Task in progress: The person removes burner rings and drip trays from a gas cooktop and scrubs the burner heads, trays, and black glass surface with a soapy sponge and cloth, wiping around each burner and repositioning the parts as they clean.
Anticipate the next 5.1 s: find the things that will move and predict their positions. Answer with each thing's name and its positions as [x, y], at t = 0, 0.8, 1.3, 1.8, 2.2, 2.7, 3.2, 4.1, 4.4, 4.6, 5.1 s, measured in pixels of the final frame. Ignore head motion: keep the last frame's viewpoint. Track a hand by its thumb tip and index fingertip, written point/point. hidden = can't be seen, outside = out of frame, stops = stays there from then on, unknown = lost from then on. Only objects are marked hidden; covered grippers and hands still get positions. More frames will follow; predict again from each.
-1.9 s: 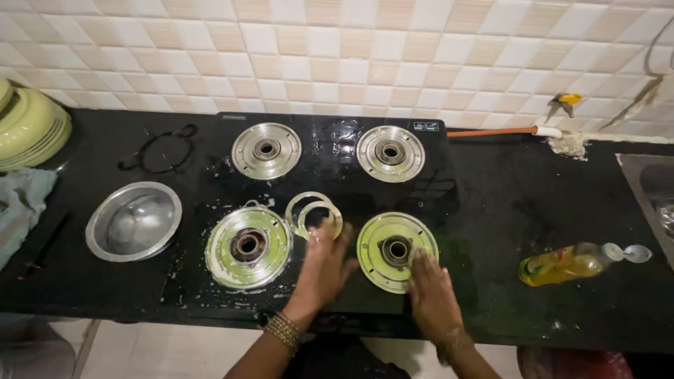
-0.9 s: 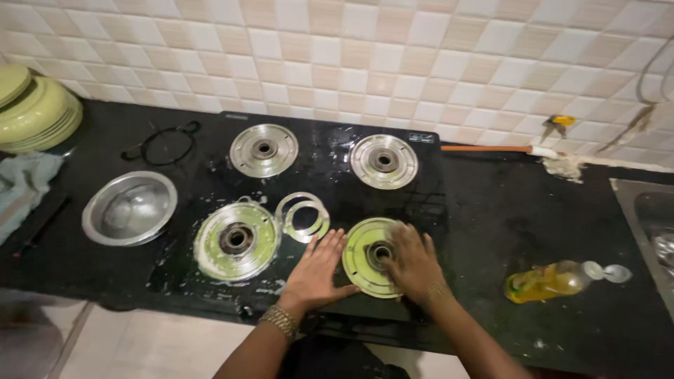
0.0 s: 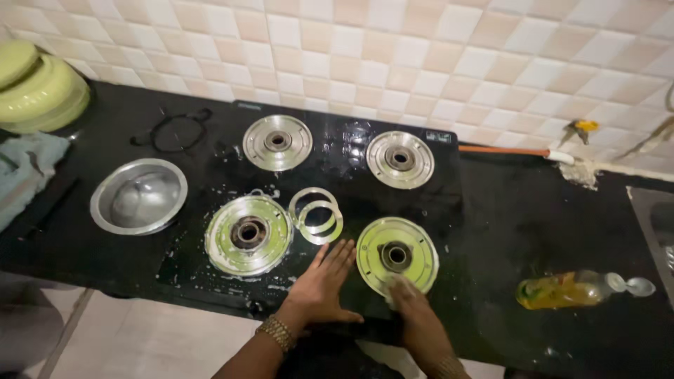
small white scrubbing cloth: [394, 286] [380, 233] [375, 259] [394, 221] [376, 270] [425, 257] [369, 237] [408, 253] [396, 224] [402, 282] [440, 259]
left hand: [360, 322]/[351, 249] [361, 321]/[352, 250] [362, 319]/[353, 248] [360, 318]/[352, 246] [359, 315]/[352, 244] [365, 317]/[354, 244] [377, 312]/[355, 242] [380, 296]/[331, 234] [379, 295]/[333, 231] [378, 294]/[333, 232] [375, 306]/[332, 247]
right hand: [409, 313]/[391, 283] [375, 254]/[377, 236] [375, 280]/[372, 256] [386, 237]/[389, 230] [374, 291]/[370, 276] [430, 265]/[426, 255] [368, 263]/[365, 238] [416, 274]/[398, 252] [400, 240]/[391, 231] [411, 296]/[395, 282] [451, 280]/[435, 270]

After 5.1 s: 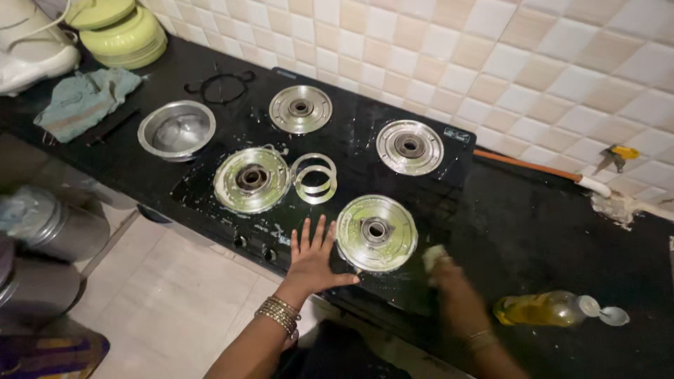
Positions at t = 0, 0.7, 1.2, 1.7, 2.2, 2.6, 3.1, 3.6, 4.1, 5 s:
small white scrubbing cloth: [435, 259] [425, 238] [404, 274] [353, 265] [321, 211] [330, 231] [314, 222] [342, 175] [315, 161] [286, 147]
larger steel burner ring: [313, 174] [313, 174] [313, 174] [313, 174] [313, 174] [316, 174] [329, 176] [341, 143] [330, 140] [330, 140]
smaller steel burner ring: [315, 184] [315, 184] [315, 184] [315, 184] [315, 184] [325, 179] [356, 115] stops
left hand: [357, 283]/[333, 219] [350, 292]/[332, 216] [353, 291]/[334, 216] [337, 281]/[306, 220] [312, 281]/[291, 224] [317, 283]/[308, 222] [302, 272]/[299, 221] [306, 262]/[296, 214] [310, 277]/[305, 211] [293, 272]/[298, 204]
right hand: [440, 282]/[428, 268] [401, 269]/[421, 238] [392, 314]/[405, 272] [357, 302]/[354, 272] [318, 238]/[321, 218] [325, 264]/[327, 237] [308, 247]/[313, 219] [326, 195]/[337, 178] [296, 185]/[310, 160] [275, 174]/[284, 148]

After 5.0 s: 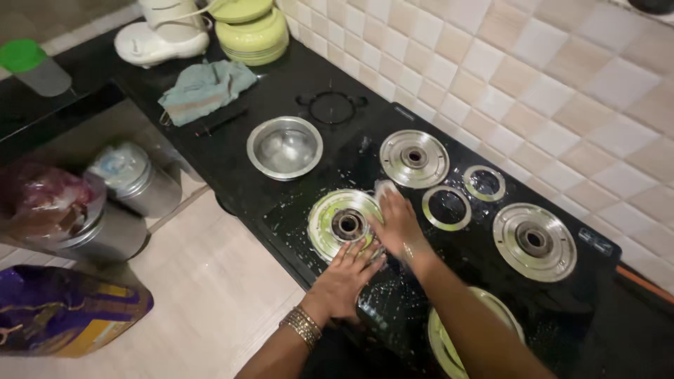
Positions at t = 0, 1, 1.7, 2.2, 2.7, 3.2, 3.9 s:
small white scrubbing cloth: [384, 189] [365, 279] [316, 265] [286, 229] [279, 220] [348, 289] [407, 310]
left hand: [358, 327]/[383, 256] [359, 312]/[330, 243] [282, 258]/[312, 249] [262, 241]/[299, 232] [248, 202]/[278, 200] [334, 273]/[319, 232] [361, 335]/[384, 296]
right hand: [367, 215]/[381, 188] [354, 321]/[366, 281] [326, 298]/[319, 273] [296, 261]/[285, 231] [290, 246]/[277, 222] [353, 308]/[344, 293] [410, 331]/[407, 300]

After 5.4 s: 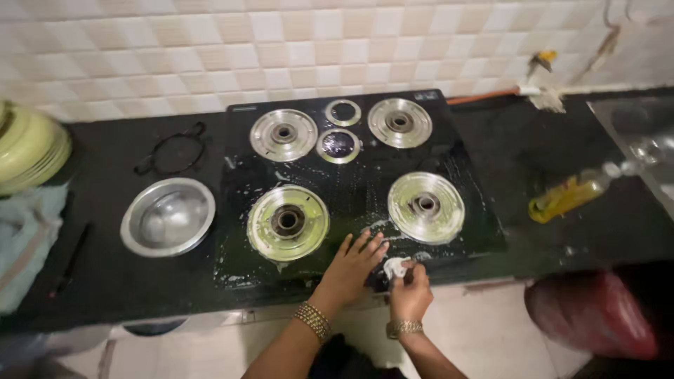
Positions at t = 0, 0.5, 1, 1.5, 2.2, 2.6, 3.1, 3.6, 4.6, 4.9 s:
small white scrubbing cloth: [397, 268] [410, 279] [411, 285] [476, 264] [462, 271] [486, 247] [446, 278] [440, 276] [409, 265] [382, 259]
left hand: [365, 281]/[385, 246] [370, 297]/[404, 261] [370, 303]/[404, 264] [378, 305]/[402, 267] [425, 297]/[445, 261] [421, 298]/[443, 251] [421, 275]/[445, 248] [387, 278]/[402, 246] [353, 288]/[362, 248] [337, 303]/[350, 253]
right hand: [400, 273]/[405, 264] [402, 274]/[404, 274] [409, 289]/[413, 288] [475, 271]/[487, 275] [461, 266]/[459, 276] [493, 244]/[485, 250] [446, 276]/[443, 273] [438, 275]/[438, 279] [411, 266]/[406, 257] [375, 285]/[373, 260]

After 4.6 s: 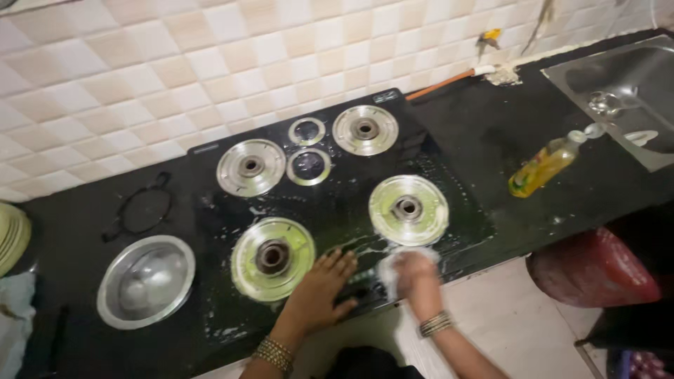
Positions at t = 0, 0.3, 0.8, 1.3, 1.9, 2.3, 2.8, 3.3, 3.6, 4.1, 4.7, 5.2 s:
small white scrubbing cloth: [404, 265] [377, 266] [426, 254] [438, 252] [356, 299] [363, 299] [365, 302] [389, 292] [385, 296] [409, 298] [404, 282] [402, 280]
left hand: [353, 304]/[353, 261] [341, 324]/[342, 270] [310, 321]/[328, 281] [316, 311]/[326, 275] [311, 324]/[333, 284] [308, 315]/[338, 294] [307, 316]/[338, 294] [307, 330]/[335, 296] [342, 335]/[363, 282] [352, 315]/[368, 271] [349, 313]/[364, 264] [351, 315]/[363, 263]
right hand: [407, 266]/[400, 259] [376, 293]/[368, 269] [409, 276]/[412, 248] [421, 268]/[420, 239] [353, 311]/[359, 296] [357, 296]/[363, 295] [370, 301]/[373, 301] [388, 291]/[389, 296] [380, 293]/[383, 292] [417, 292]/[418, 289] [408, 280]/[412, 277] [403, 278]/[406, 281]

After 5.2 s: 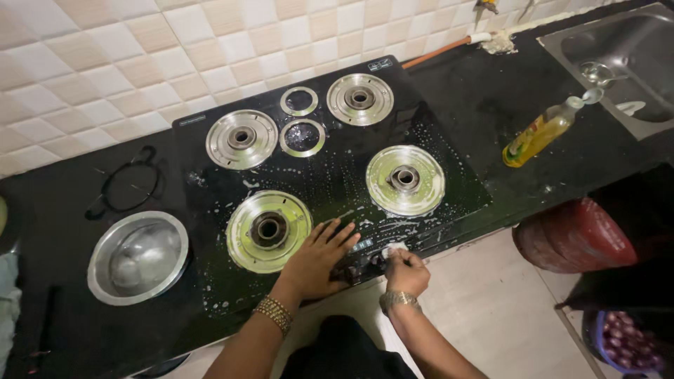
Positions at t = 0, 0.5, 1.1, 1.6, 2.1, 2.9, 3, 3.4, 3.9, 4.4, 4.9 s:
small white scrubbing cloth: [395, 251] [429, 246] [449, 231] [425, 218] [388, 212] [349, 251] [341, 255] [331, 267] [336, 277] [329, 286] [281, 281]
left hand: [346, 285]/[357, 234] [379, 278]/[405, 239] [382, 279]/[403, 234] [367, 267]/[371, 230] [261, 296]/[243, 261] [254, 295]/[261, 250] [254, 297]/[266, 249] [264, 295]/[266, 244] [258, 304]/[270, 246] [248, 296]/[254, 244] [255, 284]/[255, 265]
right hand: [395, 249]/[399, 252] [446, 240]/[446, 241] [441, 235]/[448, 227] [419, 227]/[420, 222] [381, 235]/[375, 223] [358, 277]/[341, 254] [345, 279]/[332, 260] [329, 278]/[326, 266] [326, 272]/[331, 272] [318, 288]/[323, 287] [277, 301]/[271, 284]

